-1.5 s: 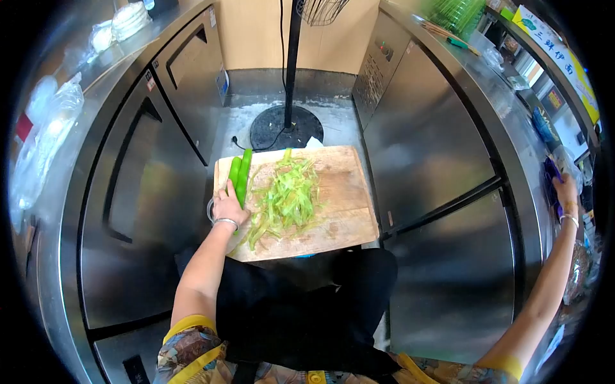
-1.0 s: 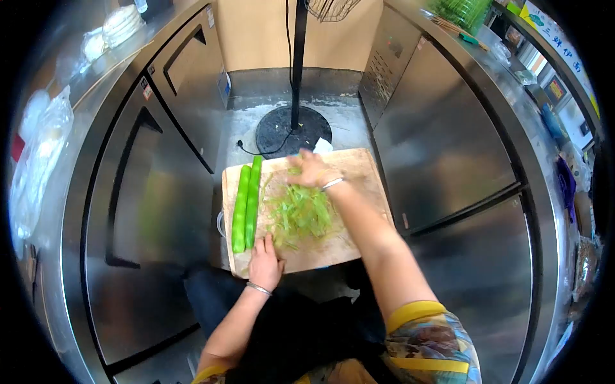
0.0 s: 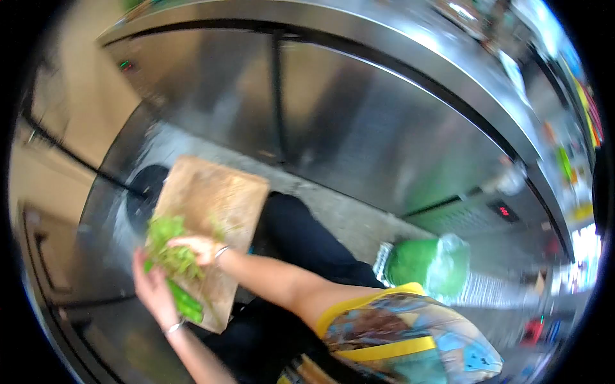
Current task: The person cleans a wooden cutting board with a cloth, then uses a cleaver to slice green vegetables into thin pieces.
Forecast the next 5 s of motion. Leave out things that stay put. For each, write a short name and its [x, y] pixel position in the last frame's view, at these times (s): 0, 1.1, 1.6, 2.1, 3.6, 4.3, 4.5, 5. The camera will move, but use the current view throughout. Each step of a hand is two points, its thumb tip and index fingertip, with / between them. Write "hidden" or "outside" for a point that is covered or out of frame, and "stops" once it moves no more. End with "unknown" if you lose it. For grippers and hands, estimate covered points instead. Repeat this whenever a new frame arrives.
bunch of green vegetable peelings: [171, 247] [436, 272] [424, 281] hidden [210, 244] [206, 254] stops
left hand: [154, 269]/[138, 248] [174, 272]/[169, 260] [169, 290]/[163, 280] [195, 286]/[189, 276] [168, 242]/[165, 235] [206, 288]/[196, 282] [207, 288]/[195, 283] [204, 274]/[198, 269]
right hand: [169, 244]/[161, 244] [441, 272]/[448, 262] [429, 258]/[425, 259] [410, 215]/[407, 206] [178, 228]/[172, 224] [221, 253]/[209, 246] [204, 232]/[193, 224] [217, 255]/[198, 242]

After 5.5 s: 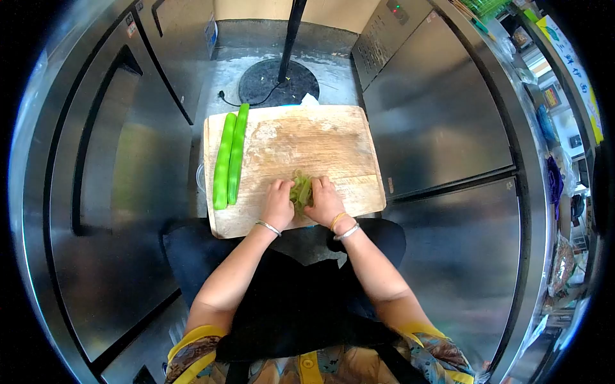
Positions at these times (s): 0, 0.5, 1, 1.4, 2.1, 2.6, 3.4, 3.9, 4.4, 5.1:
bunch of green vegetable peelings: [302, 192] [286, 196] [440, 326] outside hidden hidden hidden hidden hidden hidden
purple cloth: [554, 182] [554, 182] [554, 182] [554, 182] [553, 179] [550, 78] [365, 151] [376, 172] [376, 114] [311, 189]
left hand: [286, 199]/[292, 184] [257, 196]/[258, 183] [282, 203]/[285, 192] [271, 214]/[274, 213] [282, 198]/[289, 189] [244, 185]/[249, 173] [224, 219]/[214, 216] stops
right hand: [309, 207]/[312, 183] [285, 194]/[285, 184] [434, 329]/[436, 321] [368, 376]/[374, 372] [557, 175]/[563, 177] [574, 114]/[579, 95] [354, 151]/[352, 142] [362, 178]/[361, 168] [376, 119]/[380, 114] [308, 213]/[301, 193]

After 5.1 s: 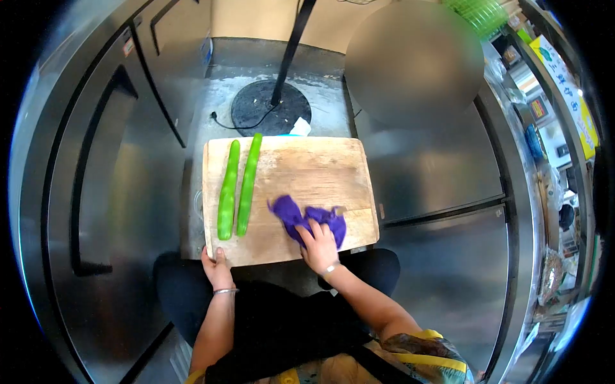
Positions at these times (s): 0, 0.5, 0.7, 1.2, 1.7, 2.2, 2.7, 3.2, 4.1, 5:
purple cloth: [307, 221] [270, 254] [315, 205] [286, 248] [587, 207] [571, 239] [553, 264] [537, 282] stops
cleaver with wooden handle: hidden hidden hidden hidden hidden hidden hidden hidden [543, 78] [515, 83]
wooden cutting board: [289, 199] [290, 194] [290, 193] [294, 191] [284, 187] [279, 202] [286, 201] [289, 201] hidden hidden
left hand: [220, 249]/[209, 243] [218, 244]/[208, 238] [219, 244]/[208, 238] [222, 242]/[213, 233] [210, 238]/[195, 237] [239, 281]/[235, 272] [201, 295]/[202, 283] [282, 199]/[289, 191] [499, 73]/[498, 74] [496, 75]/[497, 74]
right hand: [305, 245]/[299, 227] [276, 277]/[263, 261] [330, 215]/[327, 193] [308, 269]/[292, 255] unknown

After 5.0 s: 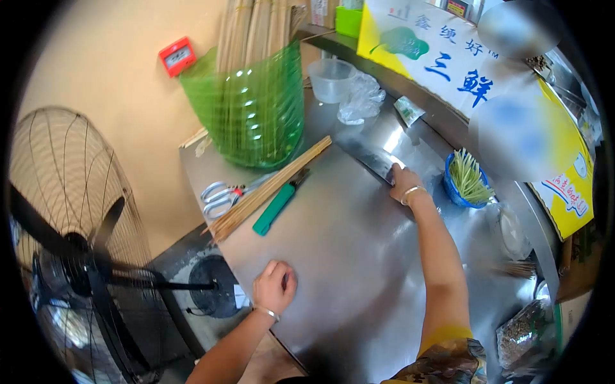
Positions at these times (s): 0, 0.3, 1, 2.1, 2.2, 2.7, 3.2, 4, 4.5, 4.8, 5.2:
slender peeled green vegetable stalk: [224, 368] [224, 368] [224, 368] [224, 368] [224, 368] [225, 372] outside outside outside outside outside
cleaver with wooden handle: [370, 158] [382, 253] outside outside outside outside outside outside outside outside outside
left hand: [290, 273]/[288, 274] [285, 280]/[286, 276] outside outside outside outside/[224, 381] outside outside outside outside/[236, 381] [254, 377]/[248, 370]
right hand: [395, 191]/[397, 170] [399, 275]/[408, 250] outside [296, 376]/[296, 373] [294, 377]/[294, 375] [290, 377]/[290, 377] outside outside/[272, 383] [271, 378]/[271, 374] outside outside

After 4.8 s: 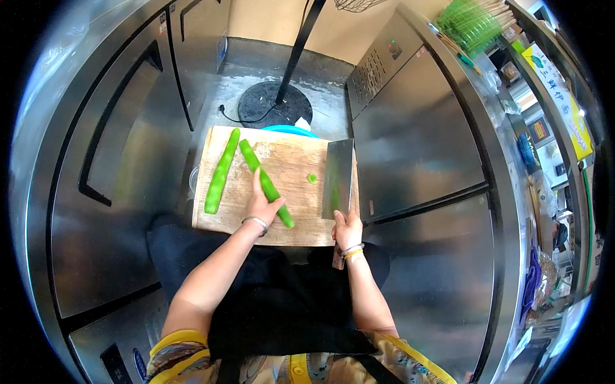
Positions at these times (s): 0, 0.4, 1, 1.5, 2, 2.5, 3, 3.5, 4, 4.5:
thick peeled green vegetable stalk: [221, 171] [221, 171] [221, 171] [225, 161] [216, 194] [213, 202] [213, 201] [194, 160] [207, 202] [208, 203]
slender peeled green vegetable stalk: [267, 184] [278, 178] [275, 175] [265, 170] stops
cleaver with wooden handle: [338, 185] [321, 204] [314, 198] [323, 192] [288, 187] [273, 193] [267, 195] [287, 193] [267, 196] [256, 196]
left hand: [284, 198]/[263, 175] [285, 193]/[284, 179] [290, 198]/[283, 188] [226, 170]/[223, 144] [203, 197]/[226, 186] [207, 204]/[225, 192] [210, 202]/[225, 192] [215, 178]/[208, 158] [209, 200]/[203, 194] [210, 200]/[203, 194]
right hand: [335, 211]/[337, 210] [323, 233]/[324, 228] [311, 221]/[316, 222] [325, 225]/[328, 220] [300, 222]/[305, 217] [286, 226]/[290, 220] [280, 226]/[285, 218] [293, 229]/[296, 224] [277, 230]/[281, 224] [266, 221]/[272, 219]

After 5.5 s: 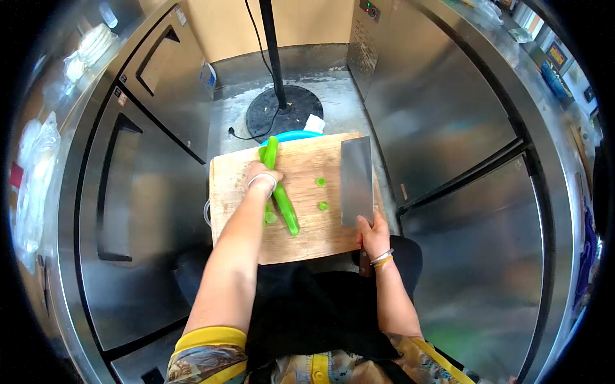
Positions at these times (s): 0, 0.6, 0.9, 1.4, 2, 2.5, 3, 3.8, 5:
thick peeled green vegetable stalk: [267, 173] [238, 198] stops
slender peeled green vegetable stalk: [281, 195] [250, 205] [249, 202] [249, 202] [249, 202] [249, 202] [249, 202] [249, 202] [286, 191]
cleaver with wooden handle: [357, 187] [353, 192] [353, 195] [346, 197] [300, 212] [338, 209] [499, 358] [466, 295] [354, 215]
small green vegetable end pieces: [313, 202] [313, 202] [313, 202] [313, 202] [288, 206] [284, 261] hidden hidden hidden
left hand: [278, 171]/[264, 166] [249, 186]/[230, 177] [237, 192]/[221, 178] [282, 217]/[285, 202] [296, 202]/[287, 195] [276, 202]/[278, 208] [289, 228]/[290, 228] [289, 259]/[291, 247] [274, 199]/[283, 185]
right hand: [362, 214]/[362, 210] [354, 215]/[354, 212] [354, 216]/[355, 214] [349, 220]/[350, 216] [307, 247]/[306, 241] [339, 248]/[342, 242] outside/[483, 381] [447, 341]/[450, 332] [358, 245]/[360, 244]

